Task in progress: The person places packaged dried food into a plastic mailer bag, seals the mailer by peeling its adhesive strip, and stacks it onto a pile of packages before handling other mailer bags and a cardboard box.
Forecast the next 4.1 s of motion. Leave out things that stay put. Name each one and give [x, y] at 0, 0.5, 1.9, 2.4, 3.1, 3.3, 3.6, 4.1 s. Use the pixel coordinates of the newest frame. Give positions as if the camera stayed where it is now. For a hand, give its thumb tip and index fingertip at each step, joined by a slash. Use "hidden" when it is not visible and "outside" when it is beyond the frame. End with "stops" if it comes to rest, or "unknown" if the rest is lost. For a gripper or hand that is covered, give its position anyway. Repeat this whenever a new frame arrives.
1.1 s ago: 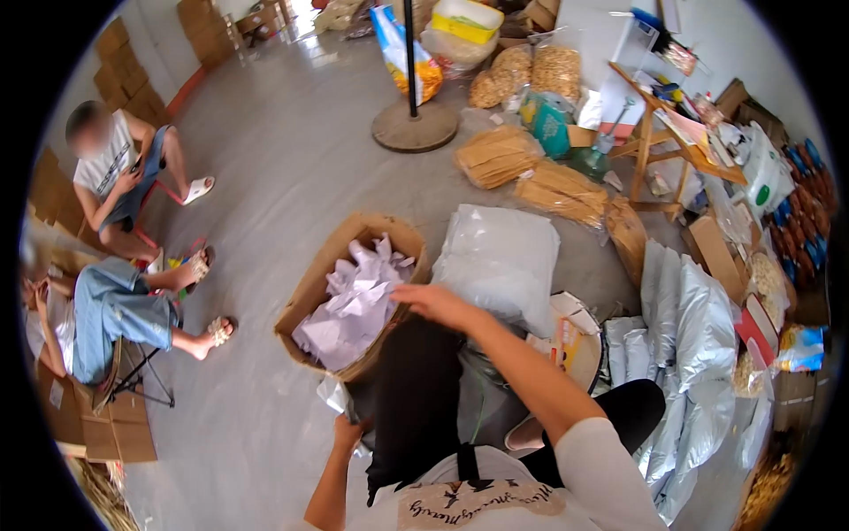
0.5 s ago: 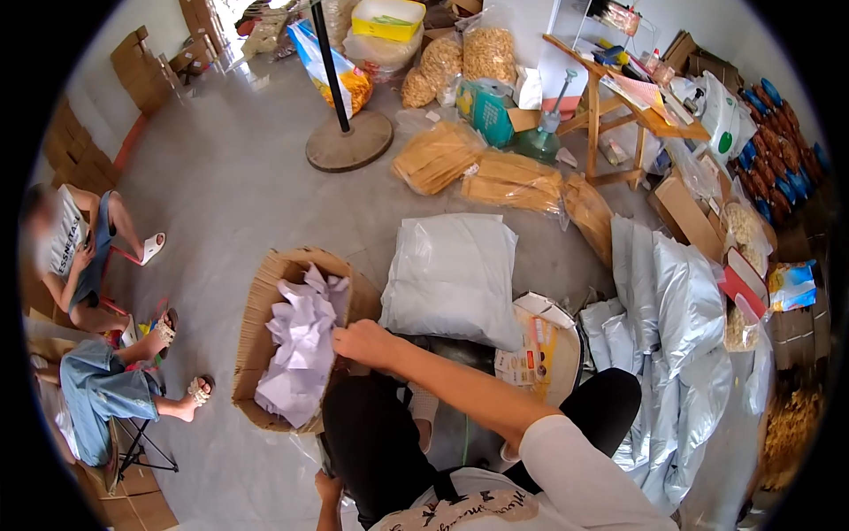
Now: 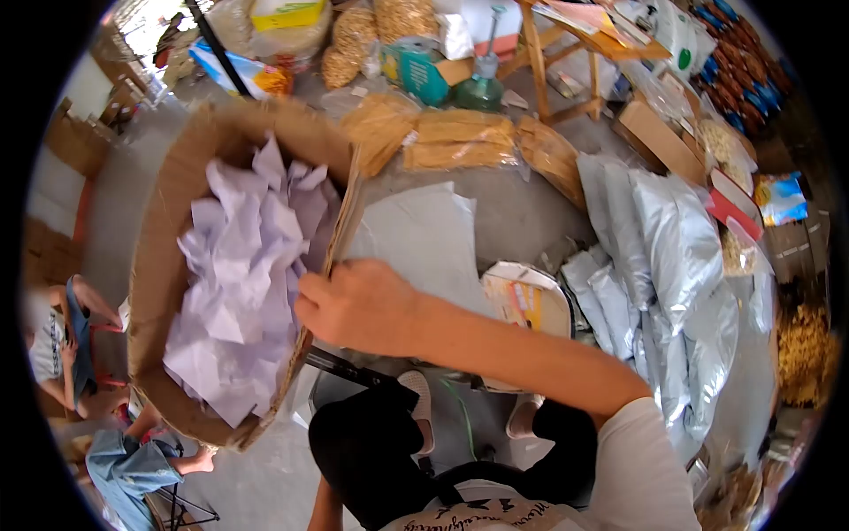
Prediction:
cardboard box of crumpled paper: [243, 272] [657, 472] [685, 507] [646, 491] [647, 506] outside stops
empty pale gray plastic mailer bag: [313, 381] [347, 414] [471, 426] [472, 407] [636, 425] outside outside outside
left hand: [352, 431]/[346, 422] [362, 452]/[358, 439] [443, 430]/[428, 429] [437, 414]/[438, 397] outside unknown
right hand: [326, 312]/[329, 308] [707, 398]/[714, 395] outside outside/[642, 526] outside/[662, 520] outside/[713, 513] [652, 504]/[726, 487] [617, 521]/[641, 502]

